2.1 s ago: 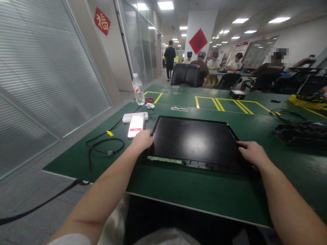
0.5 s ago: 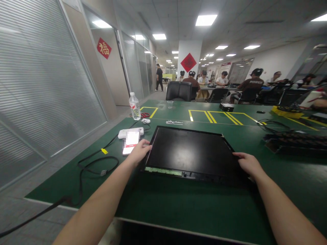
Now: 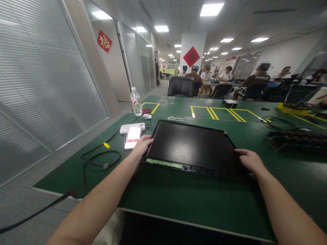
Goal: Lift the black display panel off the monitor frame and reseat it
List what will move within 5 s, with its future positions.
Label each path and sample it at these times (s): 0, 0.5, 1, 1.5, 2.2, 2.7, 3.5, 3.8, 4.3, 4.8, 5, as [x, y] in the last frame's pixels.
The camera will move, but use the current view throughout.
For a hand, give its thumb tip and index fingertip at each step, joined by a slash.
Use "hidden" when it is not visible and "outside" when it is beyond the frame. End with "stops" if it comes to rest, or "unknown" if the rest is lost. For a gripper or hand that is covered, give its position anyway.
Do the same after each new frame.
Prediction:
black display panel: [193, 144] [193, 144] [193, 144] [191, 145] [191, 147] [190, 146] [190, 142] [191, 141] [192, 138] [200, 135] [198, 137]
left hand: [154, 140]/[153, 137] [157, 140]/[151, 135] [161, 137]/[158, 138] [159, 142]/[158, 141] [148, 147]/[150, 149] [150, 142]/[153, 144] [158, 138]/[154, 137] [158, 138]/[154, 136] [158, 138]/[153, 135] [154, 135]/[152, 135] [153, 133]/[153, 135]
right hand: [239, 159]/[232, 151] [239, 159]/[233, 151] [239, 160]/[232, 151] [239, 160]/[231, 151] [237, 159]/[229, 151] [237, 159]/[230, 151] [234, 156]/[230, 151] [232, 152]/[230, 151] [233, 149]/[232, 151] [260, 138]/[242, 137] [256, 140]/[244, 138]

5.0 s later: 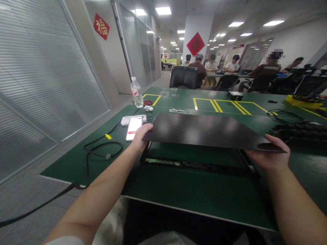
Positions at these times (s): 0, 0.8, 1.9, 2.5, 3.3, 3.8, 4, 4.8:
black display panel: [200, 129] [266, 126] [277, 131] [276, 131] [269, 129] [236, 126] [223, 124] [197, 128]
left hand: [154, 125]/[154, 127] [162, 139]/[162, 139] [163, 142]/[163, 141] [163, 143]/[164, 142] [163, 143]/[164, 142] [161, 140]/[163, 139] [157, 135]/[159, 131] [151, 125]/[154, 121]
right hand: [262, 132]/[248, 131] [277, 139]/[290, 133] [277, 134]/[287, 132] [276, 132]/[284, 132] [262, 134]/[277, 132] unknown

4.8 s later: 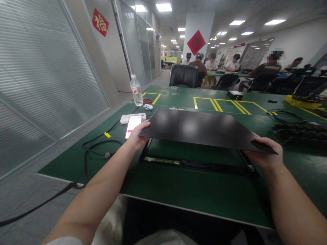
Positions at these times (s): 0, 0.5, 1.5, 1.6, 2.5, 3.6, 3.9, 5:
black display panel: [197, 127] [188, 129] [188, 132] [188, 133] [191, 135] [193, 136] stops
left hand: [151, 124]/[154, 119] [144, 120]/[146, 117] [151, 126]/[153, 119] [151, 127]/[152, 119] [155, 129]/[156, 122] [155, 131]/[156, 126] [156, 132]/[156, 126] [156, 133]/[158, 127]
right hand: [252, 137]/[245, 127] [242, 140]/[237, 135] [241, 137]/[242, 137] [241, 137]/[242, 137] [242, 137]/[244, 139] unknown

